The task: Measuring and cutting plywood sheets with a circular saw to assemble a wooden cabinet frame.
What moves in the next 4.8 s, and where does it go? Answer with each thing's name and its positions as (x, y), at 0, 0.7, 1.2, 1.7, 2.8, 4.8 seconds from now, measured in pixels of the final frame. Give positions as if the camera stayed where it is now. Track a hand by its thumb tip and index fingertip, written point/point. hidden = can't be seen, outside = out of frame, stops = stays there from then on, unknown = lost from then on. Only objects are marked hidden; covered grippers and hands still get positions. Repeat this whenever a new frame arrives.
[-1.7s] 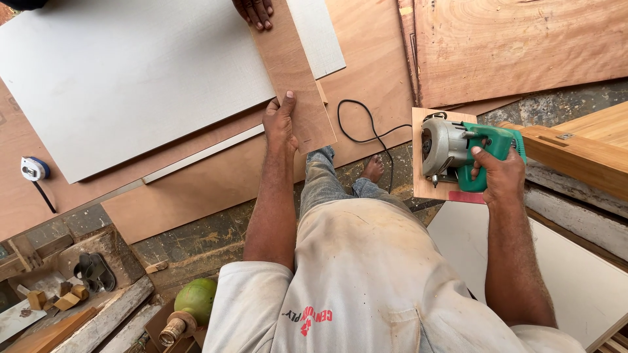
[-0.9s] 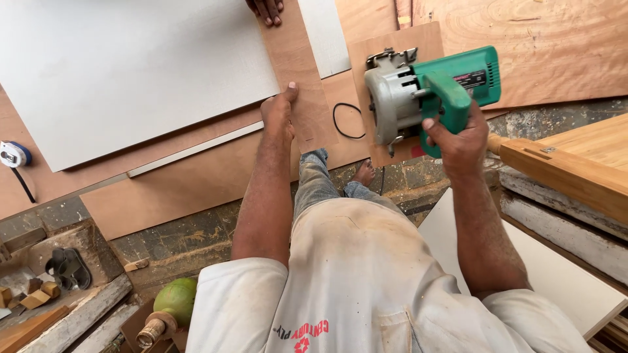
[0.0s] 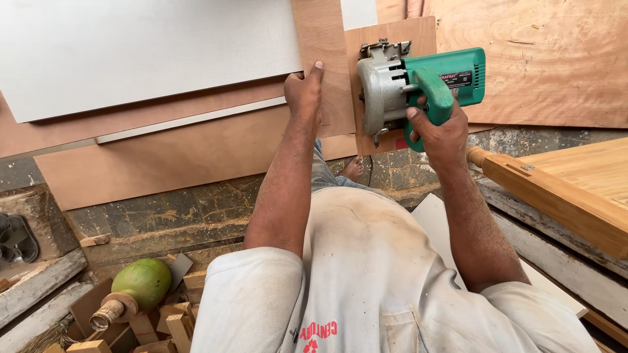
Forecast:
green circular saw with plywood base: (410, 88) (419, 92) (421, 261) (343, 335) (503, 315) hidden
narrow plywood guide strip: (324, 54) (327, 58) (337, 125) stops
left hand: (319, 63)/(313, 72) (318, 54)/(314, 62) (217, 108)/(220, 119) (343, 197)/(342, 191) (502, 320)/(515, 308) unknown
right hand: (410, 111)/(420, 101) (425, 113)/(438, 93) (427, 277)/(430, 281) outside outside unknown

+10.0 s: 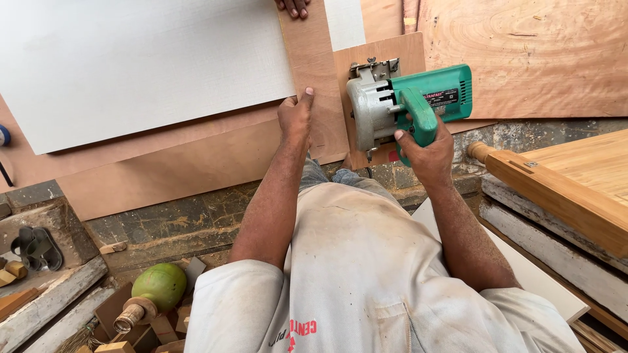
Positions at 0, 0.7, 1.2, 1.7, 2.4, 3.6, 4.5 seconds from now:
green circular saw with plywood base: (399, 103) (398, 98) (432, 123) (441, 127) (404, 105) (399, 92) (395, 43)
narrow plywood guide strip: (314, 69) (314, 70) (313, 69) (312, 69) (314, 52) (313, 58) (311, 47)
right hand: (398, 133)/(409, 117) (398, 125)/(408, 108) (436, 148)/(449, 126) (442, 153)/(454, 133) (403, 137)/(412, 123) (397, 120)/(407, 111) (395, 66)/(403, 61)

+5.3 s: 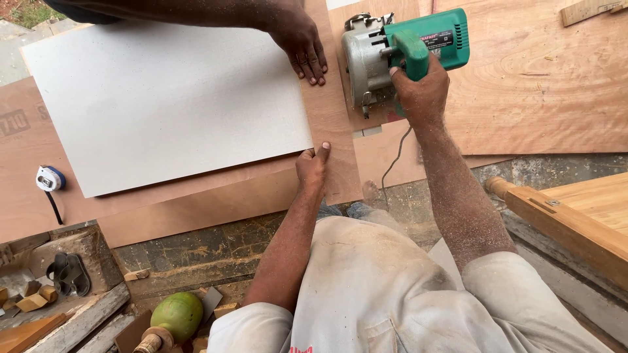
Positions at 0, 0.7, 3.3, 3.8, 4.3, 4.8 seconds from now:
green circular saw with plywood base: (394, 54) (392, 3) (430, 174) stops
narrow plywood guide strip: (325, 96) (326, 91) hidden (348, 25) (363, 18) (263, 23)
white laminated plywood panel: (191, 100) (191, 100) (191, 100) (191, 100) (191, 100) (230, 44)
left hand: (327, 143)/(327, 149) (331, 139)/(331, 147) (326, 101)/(317, 109) (354, 81)/(347, 90) (288, 150)/(291, 154) (300, 191)/(307, 195)
right hand: (394, 70)/(404, 64) (390, 3)/outside (510, 164)/(506, 163) (414, 107)/(405, 104) (372, 111)/(400, 81) (379, 71)/(395, 51)

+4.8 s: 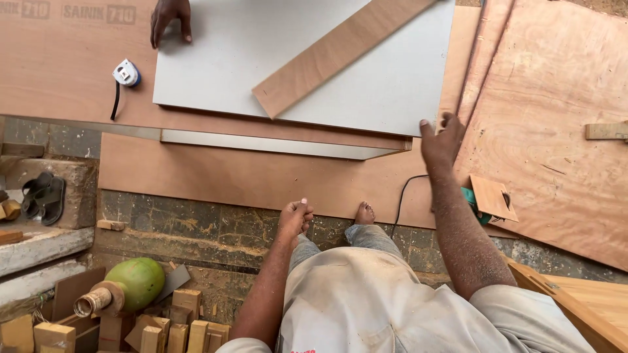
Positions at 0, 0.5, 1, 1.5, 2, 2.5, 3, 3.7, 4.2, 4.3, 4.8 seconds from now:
white laminated plywood panel: (304, 54) (323, 90) (332, 175) (276, 198) (313, 216) (367, 203) (376, 197) (380, 198) (383, 197) (383, 197) (391, 189)
left hand: (305, 199)/(308, 206) (301, 196)/(303, 203) (267, 198)/(274, 191) (252, 237)/(271, 237) (233, 313)/(235, 319) (235, 301)/(236, 303) (234, 302)/(236, 302) (233, 297)/(232, 298) (316, 228)/(314, 218) (353, 200)/(351, 189) (406, 154)/(399, 151)
right hand: (419, 122)/(437, 112) (417, 158)/(419, 154) (457, 226)/(465, 228) (306, 252)/(325, 235) (330, 232)/(347, 225) (387, 228)/(397, 227) (391, 224)/(403, 226) (391, 218)/(405, 219) (389, 218)/(412, 196) (387, 221)/(410, 198) (384, 225)/(405, 199)

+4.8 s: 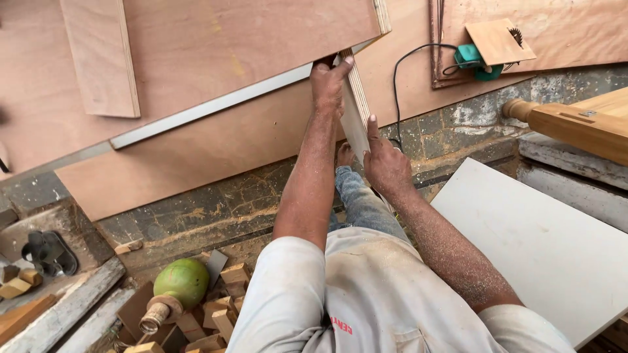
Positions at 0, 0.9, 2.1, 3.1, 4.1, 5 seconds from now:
white laminated plywood panel: (355, 113) (354, 121) (340, 110) (341, 110) (343, 103) (355, 92)
left hand: (353, 60)/(344, 60) (249, 121)/(254, 120) (247, 80)/(253, 83) (248, 74)/(252, 84) (343, 36)/(328, 22) (344, 39)/(335, 16)
right hand: (367, 155)/(377, 117) (375, 150)/(387, 113) (352, 136)/(371, 112) (359, 159)/(377, 156) (356, 155)/(373, 151) (381, 145)/(393, 131)

